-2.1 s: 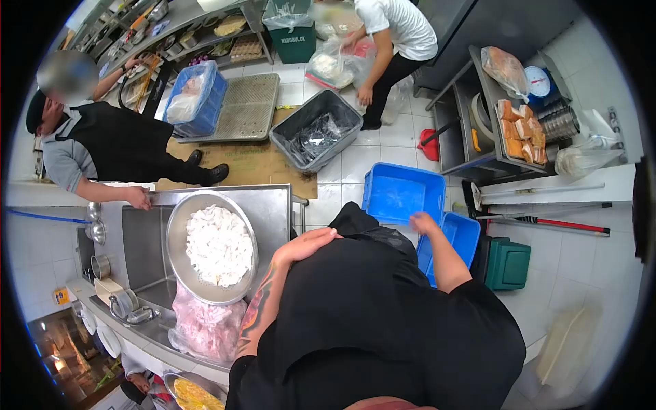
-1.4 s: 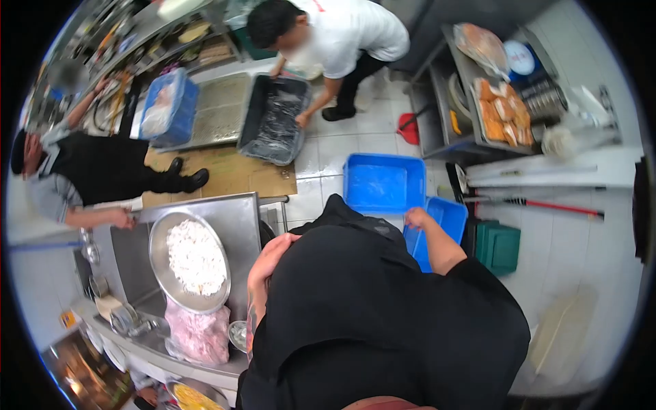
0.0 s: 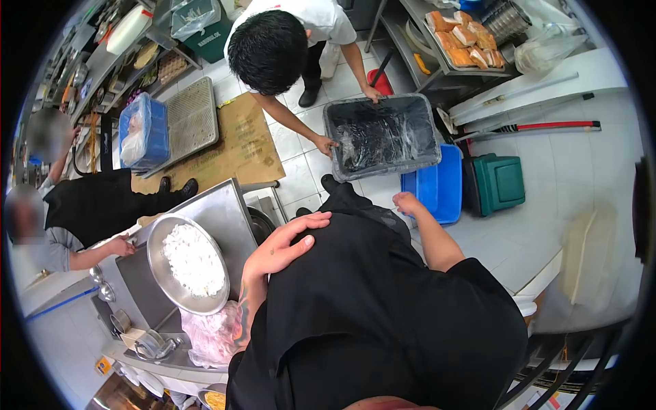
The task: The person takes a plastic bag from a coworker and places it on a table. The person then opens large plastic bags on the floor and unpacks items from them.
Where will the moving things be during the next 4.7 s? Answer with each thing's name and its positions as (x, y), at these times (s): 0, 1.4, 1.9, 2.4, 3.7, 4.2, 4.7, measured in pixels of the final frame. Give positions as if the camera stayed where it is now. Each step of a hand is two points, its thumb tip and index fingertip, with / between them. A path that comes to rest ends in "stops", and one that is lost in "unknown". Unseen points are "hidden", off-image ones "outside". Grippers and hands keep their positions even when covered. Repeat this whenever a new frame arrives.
left hand: (315, 238)/(328, 222) (270, 235)/(281, 232) (283, 218)/(290, 225) (276, 217)/(293, 218) (277, 215)/(294, 217) stops
right hand: (394, 197)/(393, 199) (378, 171)/(380, 171) (377, 184)/(374, 184) (382, 176)/(379, 176) (374, 179)/(369, 177) (368, 179)/(365, 176) (358, 174)/(356, 172)

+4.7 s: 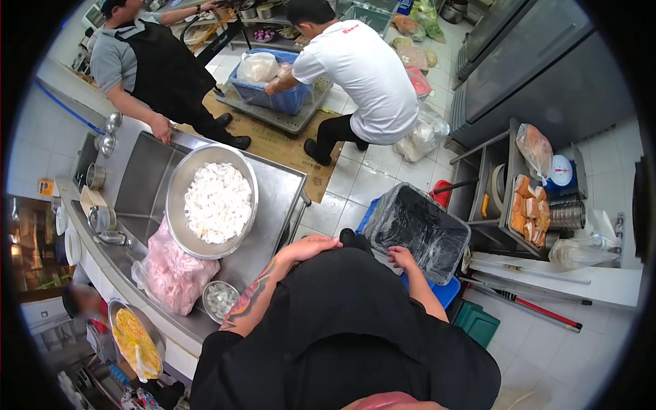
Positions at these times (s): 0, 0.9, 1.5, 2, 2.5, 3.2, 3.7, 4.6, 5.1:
left hand: (337, 237)/(342, 246) (334, 234)/(339, 243) (340, 232)/(345, 241) (342, 232)/(345, 240) (340, 232)/(343, 239) (338, 231)/(342, 237) stops
right hand: (389, 250)/(388, 248) (386, 252)/(384, 250) (392, 255)/(394, 247) (396, 265)/(396, 255) (395, 263)/(395, 252) (392, 263)/(392, 254) (392, 259)/(391, 253) stops

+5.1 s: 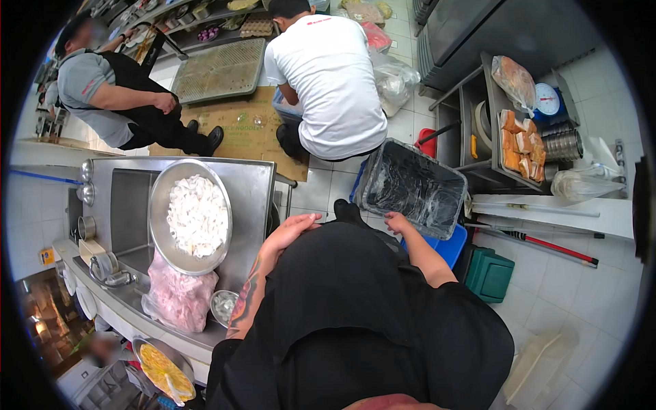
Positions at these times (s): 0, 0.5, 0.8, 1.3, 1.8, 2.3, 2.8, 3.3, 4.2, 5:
right hand: (386, 220)/(384, 213) (385, 223)/(384, 215) (385, 223)/(384, 215) (382, 218)/(380, 212) (394, 219)/(393, 212) (388, 322)/(387, 319) (396, 336)/(395, 334) (403, 332)/(401, 330) (402, 314)/(403, 310) (421, 355)/(419, 352)

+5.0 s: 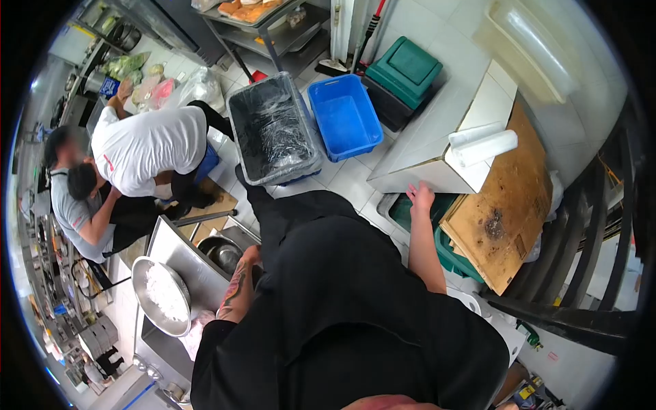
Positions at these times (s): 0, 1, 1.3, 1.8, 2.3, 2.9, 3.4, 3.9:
left hand: (264, 245)/(260, 245) (264, 238)/(265, 236) (250, 225)/(250, 223) (250, 250)/(251, 251) (271, 246)/(270, 246) (268, 246)/(266, 247) (200, 192)/(200, 188) (210, 206)/(218, 208)
right hand: (420, 179)/(421, 179) (340, 165)/(345, 154) (354, 187)/(357, 182) (371, 207)/(372, 207) (343, 163)/(346, 158) (353, 176)/(356, 170) (335, 185)/(339, 182) (332, 162)/(333, 158)

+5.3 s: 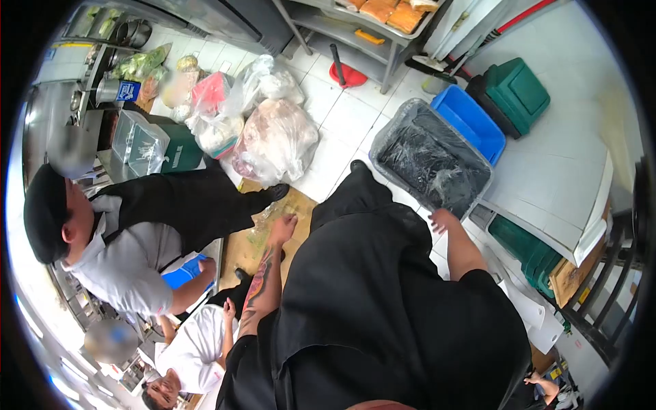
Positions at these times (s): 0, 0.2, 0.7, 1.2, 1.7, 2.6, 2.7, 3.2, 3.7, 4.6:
left hand: (296, 214)/(293, 213) (303, 214)/(302, 214) (264, 224)/(266, 223) (251, 219)/(251, 217) (297, 190)/(292, 197) (252, 294)/(246, 286) (268, 288)/(254, 278) (392, 312)/(388, 301) outside outside
right hand: (429, 214)/(429, 217) (398, 178)/(401, 187) (328, 211)/(336, 212) (312, 215)/(321, 221) (355, 172)/(369, 177) (255, 139)/(237, 126) (260, 146)/(240, 133) (324, 176)/(323, 165) (353, 217)/(350, 212) (456, 208)/(457, 204)

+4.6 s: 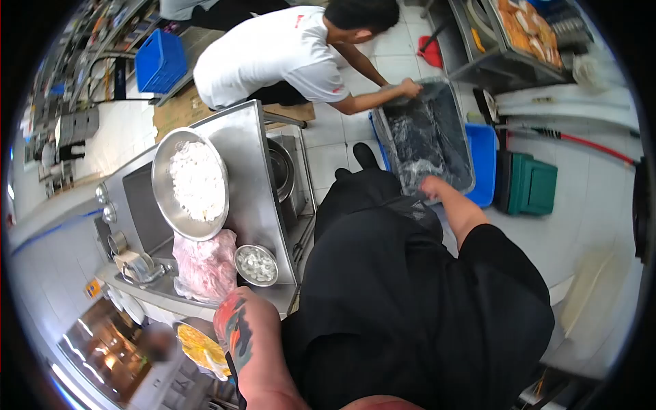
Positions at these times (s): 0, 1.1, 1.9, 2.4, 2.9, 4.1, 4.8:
large clear plastic bag of raw meat: (342, 21) (342, 21) (342, 21) (342, 21) (342, 21) (310, 36) (342, 58)
right hand: (425, 190)/(427, 190) (422, 207)/(422, 205) (387, 108)/(386, 104) (409, 56)/(407, 55) (332, 47)/(330, 40) (336, 64)/(336, 66) (382, 45)/(382, 41)

